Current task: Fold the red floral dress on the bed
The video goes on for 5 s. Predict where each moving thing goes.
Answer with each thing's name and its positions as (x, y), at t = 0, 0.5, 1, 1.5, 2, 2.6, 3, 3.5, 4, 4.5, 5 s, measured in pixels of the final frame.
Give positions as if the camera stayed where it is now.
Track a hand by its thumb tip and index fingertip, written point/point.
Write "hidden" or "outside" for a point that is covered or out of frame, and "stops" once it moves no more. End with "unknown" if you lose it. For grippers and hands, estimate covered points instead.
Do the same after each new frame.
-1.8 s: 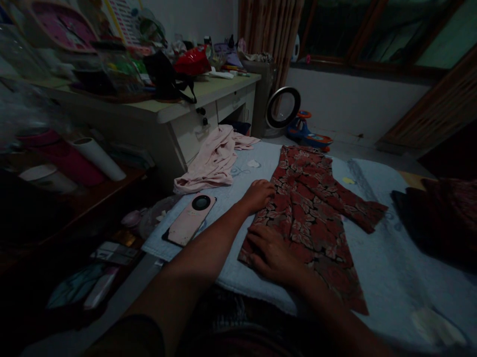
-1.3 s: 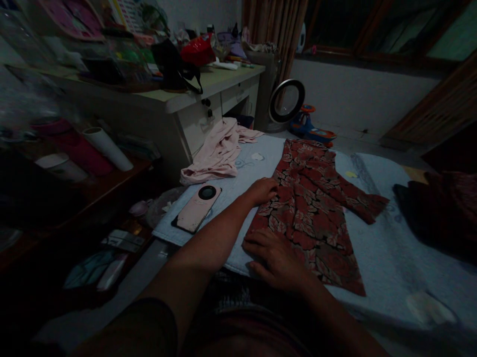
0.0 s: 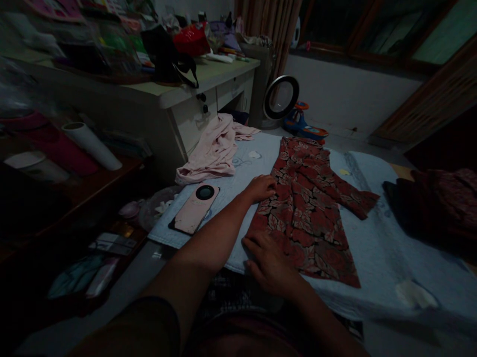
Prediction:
left hand: (274, 193)/(275, 190) (274, 193)/(276, 190) (273, 193)/(276, 190) (273, 193)/(276, 190) (274, 193)/(276, 191) (274, 193)/(276, 190) (275, 189)/(282, 190) (284, 200)/(290, 204) (284, 204)/(290, 204) (285, 206)/(291, 205) (266, 183)/(273, 181)
right hand: (250, 263)/(240, 245) (258, 234)/(250, 220) (250, 268)/(240, 247) (252, 236)/(246, 222) (254, 244)/(243, 234) (248, 262)/(240, 243) (285, 211)/(274, 208) (289, 226)/(276, 221) (290, 219)/(279, 216) (294, 246)/(282, 248) (281, 180)/(270, 181)

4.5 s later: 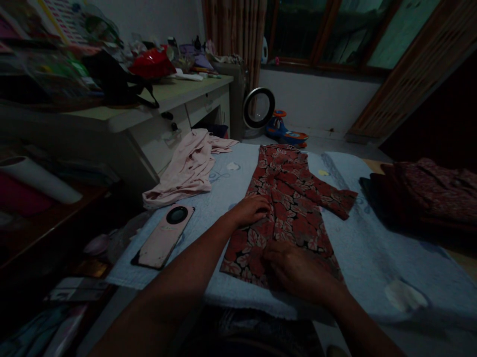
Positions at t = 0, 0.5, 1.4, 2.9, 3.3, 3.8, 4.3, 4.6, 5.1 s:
left hand: (266, 217)/(272, 215) (244, 195)/(252, 191) (243, 215)/(246, 194) (244, 199)/(247, 195) (245, 199)/(247, 195) (244, 200)/(247, 195) (244, 200)/(247, 194) (244, 199)/(245, 193) (243, 200)/(245, 186)
right hand: (274, 263)/(262, 266) (258, 191)/(248, 193) (251, 200)/(244, 198) (247, 217)/(239, 222) (247, 215)/(237, 218) (241, 228)/(232, 232) (258, 197)/(246, 193) (254, 201)/(244, 193) (251, 202)/(245, 191)

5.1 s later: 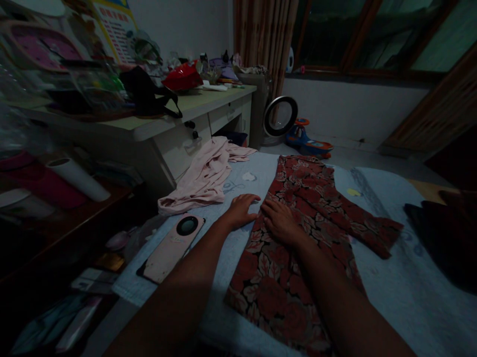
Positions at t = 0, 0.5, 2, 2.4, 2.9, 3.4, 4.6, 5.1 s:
red floral dress: (303, 227) (303, 228) (301, 225) (299, 226) (297, 226) (294, 226) (296, 222) (296, 220)
left hand: (257, 216)/(260, 200) (257, 218)/(264, 207) (273, 192)/(279, 191) (279, 203)/(287, 195) (289, 213)/(293, 204) (290, 215)/(294, 204) (286, 202)/(289, 194) (276, 199)/(278, 193)
right hand: (265, 219)/(259, 206) (276, 211)/(271, 201) (274, 213)/(273, 202) (295, 204)/(287, 195) (307, 198)/(308, 196) (304, 185)/(302, 184) (298, 174)/(294, 177) (280, 167)/(276, 173)

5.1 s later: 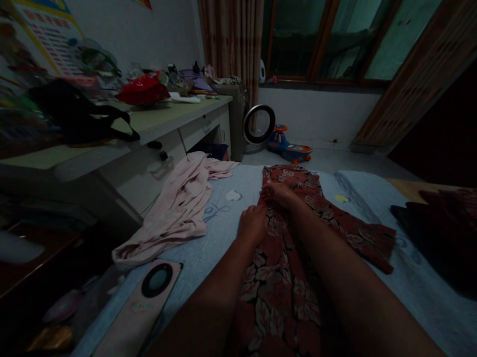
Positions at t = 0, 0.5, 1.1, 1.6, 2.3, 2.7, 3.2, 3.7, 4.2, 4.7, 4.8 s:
left hand: (266, 219)/(267, 211) (267, 220)/(267, 211) (267, 219)/(268, 208) (267, 219)/(268, 208) (267, 219)/(269, 208) (267, 220)/(268, 208) (266, 219)/(267, 208) (261, 216)/(267, 207) (264, 207)/(271, 203) (266, 192)/(269, 189) (266, 190)/(269, 187)
right hand: (266, 181)/(263, 189) (268, 176)/(266, 180) (260, 191)/(260, 186) (259, 183)/(259, 179) (259, 183)/(260, 178) (270, 183)/(271, 181) (276, 198)/(272, 194) (268, 237)/(265, 224) stops

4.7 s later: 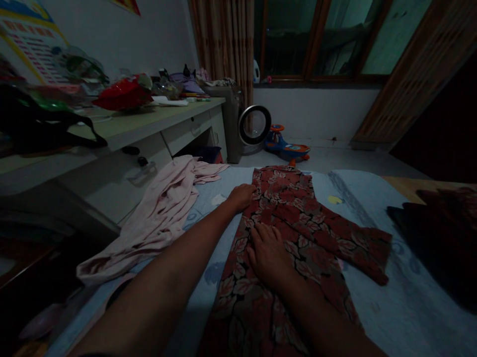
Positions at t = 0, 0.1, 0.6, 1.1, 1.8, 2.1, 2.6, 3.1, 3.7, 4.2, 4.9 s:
red floral dress: (282, 245) (282, 244) (282, 242) (283, 243) (283, 248) (283, 254) (284, 264) (286, 276) (294, 289) stops
left hand: (254, 195)/(258, 192) (254, 193)/(258, 190) (257, 185)/(259, 182) (258, 187)/(260, 183) (258, 194)/(262, 189) (253, 224)/(256, 220) (232, 282)/(243, 261) (213, 351)/(229, 322) (221, 333)/(237, 315) (235, 329)/(248, 299) (257, 338)/(269, 310)
right hand: (249, 246)/(248, 231) (249, 246)/(248, 231) (249, 245)/(248, 231) (249, 246)/(248, 231) (250, 246)/(249, 231) (253, 245)/(249, 230) (254, 245)/(250, 231) (239, 286)/(233, 267) outside/(226, 335) outside outside

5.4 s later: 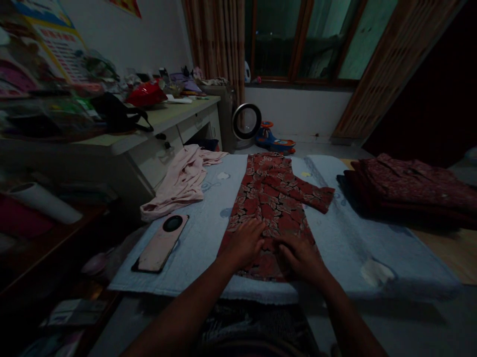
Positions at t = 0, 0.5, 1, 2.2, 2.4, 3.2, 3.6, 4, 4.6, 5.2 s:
left hand: (262, 240)/(267, 225) (261, 241)/(266, 224) (261, 242)/(266, 223) (267, 171)/(269, 171) (266, 165)/(267, 168) unknown
right hand: (282, 246)/(272, 241) (305, 198)/(303, 197) (316, 192)/(318, 187) (317, 187)/(312, 187) (295, 190)/(289, 190) (246, 212)/(241, 209) (279, 208)/(276, 202) (267, 209)/(268, 195) (269, 215)/(265, 202) (275, 227)/(270, 215)

